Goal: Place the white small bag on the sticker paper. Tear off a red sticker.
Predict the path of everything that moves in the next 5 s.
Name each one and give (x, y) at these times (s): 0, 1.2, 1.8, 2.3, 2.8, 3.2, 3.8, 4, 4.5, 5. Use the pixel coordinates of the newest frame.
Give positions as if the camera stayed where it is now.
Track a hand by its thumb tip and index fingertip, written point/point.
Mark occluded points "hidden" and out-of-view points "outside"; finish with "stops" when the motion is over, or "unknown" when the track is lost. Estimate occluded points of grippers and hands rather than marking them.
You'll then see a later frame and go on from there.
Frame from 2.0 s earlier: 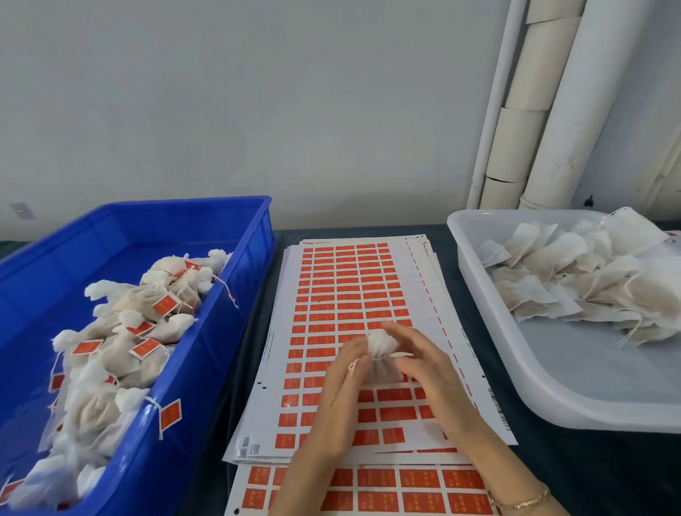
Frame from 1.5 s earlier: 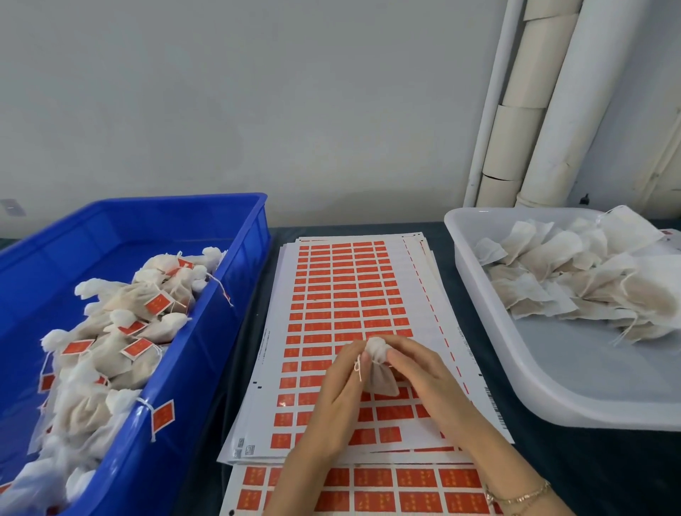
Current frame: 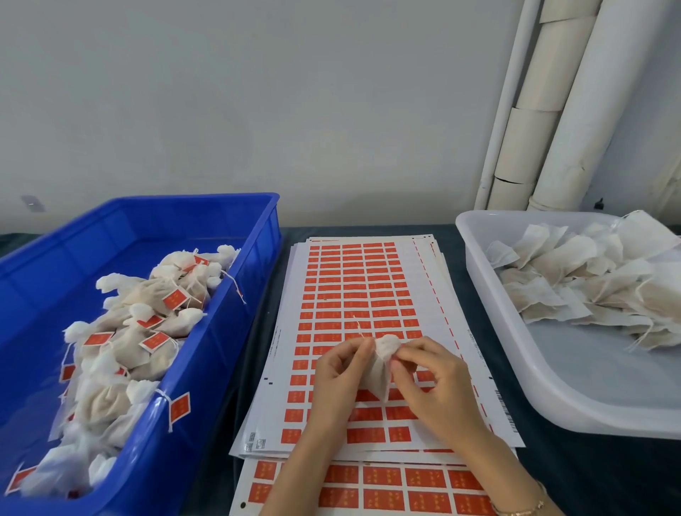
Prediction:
small white drawstring bag: (381, 365) (388, 371) (389, 370) (393, 372) (385, 369) (397, 393) (386, 396) (388, 396) (388, 397) (380, 388)
left hand: (375, 341)/(387, 341) (387, 350)/(380, 349) (386, 350)/(393, 347) (392, 352)/(404, 351) (380, 344)/(386, 336) (401, 351)/(410, 346) (393, 360)/(396, 365) (394, 360)/(397, 365) (395, 357)/(397, 353) (427, 384)/(428, 372)
right hand: (388, 361)/(382, 350) (394, 364)/(392, 350) (394, 365)/(392, 349) (394, 364)/(393, 350) (407, 350)/(409, 339) (403, 352)/(403, 343) (447, 363)/(452, 338) (448, 397)/(472, 356) (442, 396)/(474, 351) (447, 411)/(458, 392)

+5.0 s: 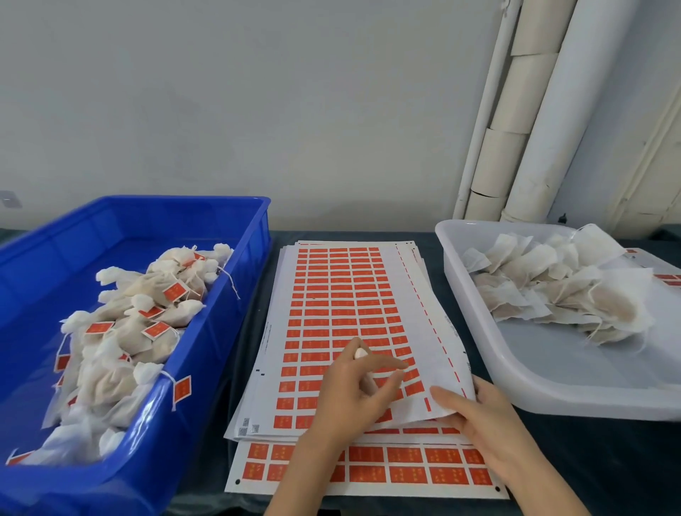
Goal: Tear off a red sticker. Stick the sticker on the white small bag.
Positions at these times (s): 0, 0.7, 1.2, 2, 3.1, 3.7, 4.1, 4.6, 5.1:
small white drawstring bag: (366, 375) (376, 387) (374, 387) (336, 376) (367, 380) (371, 392) (367, 390) (361, 385) (360, 384)
red sticker: (411, 376) (411, 376) (409, 381) (371, 358) (421, 346) (406, 349) (396, 359) stops
left hand: (408, 371)/(409, 361) (422, 384)/(418, 374) (422, 382)/(416, 377) (365, 347)/(362, 349) (377, 354)/(378, 356) (402, 371)/(403, 372) (393, 366)/(394, 362) (388, 363)/(385, 358) (385, 360)/(385, 360)
right hand: (425, 396)/(435, 381) (427, 388)/(434, 372) (428, 389)/(435, 374) (422, 389)/(443, 346) (411, 332)/(390, 359) (406, 340)/(409, 339) (389, 361)/(386, 360) (389, 360)/(387, 354) (389, 361)/(386, 351)

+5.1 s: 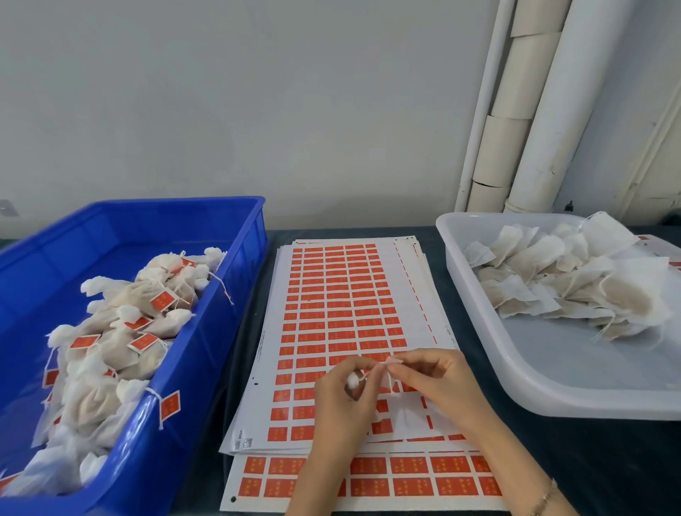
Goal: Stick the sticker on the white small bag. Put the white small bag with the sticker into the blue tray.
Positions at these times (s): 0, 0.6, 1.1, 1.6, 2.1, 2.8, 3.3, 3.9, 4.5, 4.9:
small white drawstring bag: (360, 392) (353, 390) (352, 391) (355, 392) (357, 397) (354, 393) (284, 386) (97, 332) hidden hidden
red sticker: (392, 363) (380, 361) (382, 360) (386, 362) (387, 367) (387, 366) (321, 326) (135, 323) hidden hidden
left hand: (386, 365)/(386, 365) (373, 358)/(374, 363) (374, 357)/(375, 364) (379, 360)/(380, 365) (377, 357)/(385, 366) (372, 356)/(381, 364) (275, 349)/(292, 338) (88, 320)/(102, 308) (183, 261)/(187, 242) (492, 255)/(492, 264)
right hand: (390, 366)/(386, 355) (390, 364)/(389, 347) (390, 363)/(388, 361) (388, 361)/(389, 344) (394, 363)/(389, 351) (393, 360)/(384, 357) (316, 334)/(313, 325) (118, 320)/(117, 326) (241, 294)/(243, 290) (526, 269)/(522, 274)

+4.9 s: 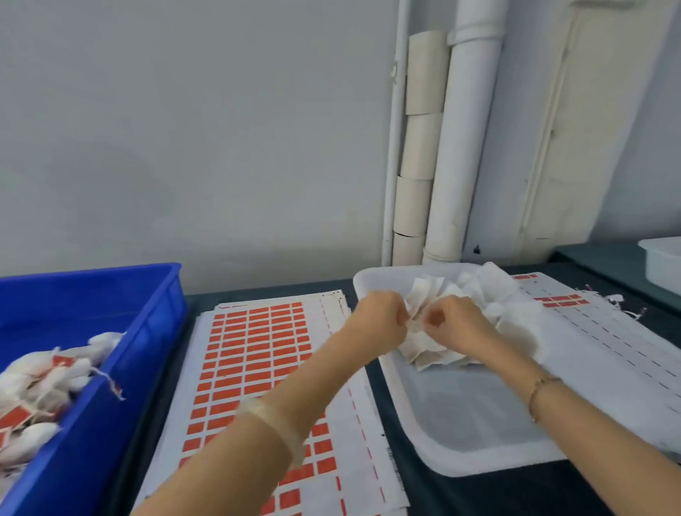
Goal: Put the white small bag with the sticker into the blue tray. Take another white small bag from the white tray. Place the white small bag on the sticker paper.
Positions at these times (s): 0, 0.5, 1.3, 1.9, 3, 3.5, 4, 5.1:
small white drawstring bag: hidden (433, 326) (398, 323) (268, 427) (262, 482) (249, 441) (257, 437) (253, 445)
left hand: (393, 317)/(395, 324) (425, 336)/(417, 333) (345, 299)/(348, 289) (277, 407)/(286, 410) (266, 430)/(276, 450) (246, 421)/(269, 426) (267, 439)/(272, 406) (244, 422)/(258, 441)
right hand: (428, 324)/(426, 330) (439, 337)/(442, 337) (410, 310)/(401, 307) (277, 381)/(266, 375) (283, 408)/(280, 405) (303, 382)/(303, 379) (260, 447)/(254, 450) (272, 435)/(266, 427)

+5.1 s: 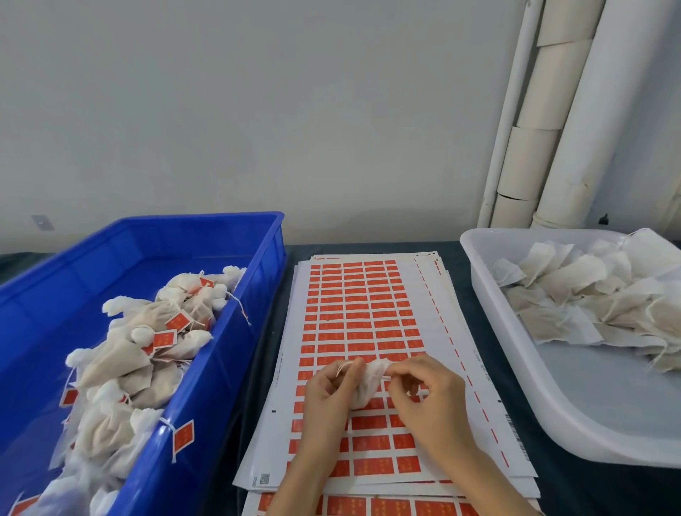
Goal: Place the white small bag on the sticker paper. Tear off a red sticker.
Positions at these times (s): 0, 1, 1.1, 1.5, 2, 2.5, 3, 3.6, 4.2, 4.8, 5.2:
small white drawstring bag: (367, 383) (379, 381) (379, 381) (377, 387) (357, 402) hidden hidden hidden hidden hidden (346, 392)
red sticker: hidden hidden hidden hidden hidden hidden hidden (420, 399) (420, 399) (421, 399) (383, 389)
left hand: (362, 360)/(370, 381) (375, 369)/(380, 364) (376, 369)/(381, 366) (373, 363)/(376, 357) (380, 379)/(385, 375) (405, 399)/(421, 394) (449, 425)/(438, 395) (434, 406)/(429, 400) (426, 399)/(422, 399) (422, 395)/(417, 400) (379, 371)/(375, 376)
right hand: (383, 378)/(379, 370) (383, 385)/(382, 367) (381, 385)/(379, 369) (398, 365)/(402, 357) (434, 386)/(438, 363) (449, 403)/(476, 356) (444, 417)/(447, 394) (443, 410)/(445, 386) (445, 411)/(450, 387) (443, 409)/(453, 382) (423, 397)/(432, 348)

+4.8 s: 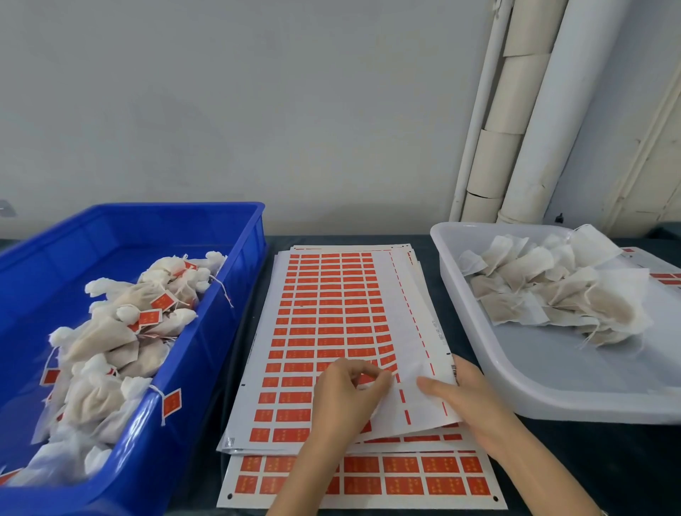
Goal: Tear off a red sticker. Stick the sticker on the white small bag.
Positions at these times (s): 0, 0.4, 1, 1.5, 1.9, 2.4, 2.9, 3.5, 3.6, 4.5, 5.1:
small white drawstring bag: hidden (323, 366) (314, 381) (306, 379) (333, 385) (321, 385) (317, 384) (316, 389) (316, 391) (204, 387) (89, 377)
red sticker: (390, 371) (356, 362) (363, 383) (381, 360) (367, 368) (364, 378) (360, 375) (360, 375) (360, 378) (250, 367) (145, 356)
left hand: (391, 368)/(387, 372) (353, 346)/(350, 351) (329, 363)/(347, 354) (337, 369)/(339, 371) (371, 378)/(373, 374) (360, 370)/(360, 377) (355, 368)/(356, 378) (357, 367)/(362, 383) (358, 369)/(362, 384) (250, 361)/(260, 356) (92, 358)/(88, 345)
right hand: (410, 379)/(419, 357) (391, 366)/(400, 324) (351, 371)/(343, 372) (374, 350)/(364, 359) (358, 366)/(360, 365) (361, 370)/(357, 365) (358, 383)/(362, 362) (363, 374)/(362, 371) (362, 374)/(361, 371) (250, 359)/(244, 354) (146, 341)/(140, 328)

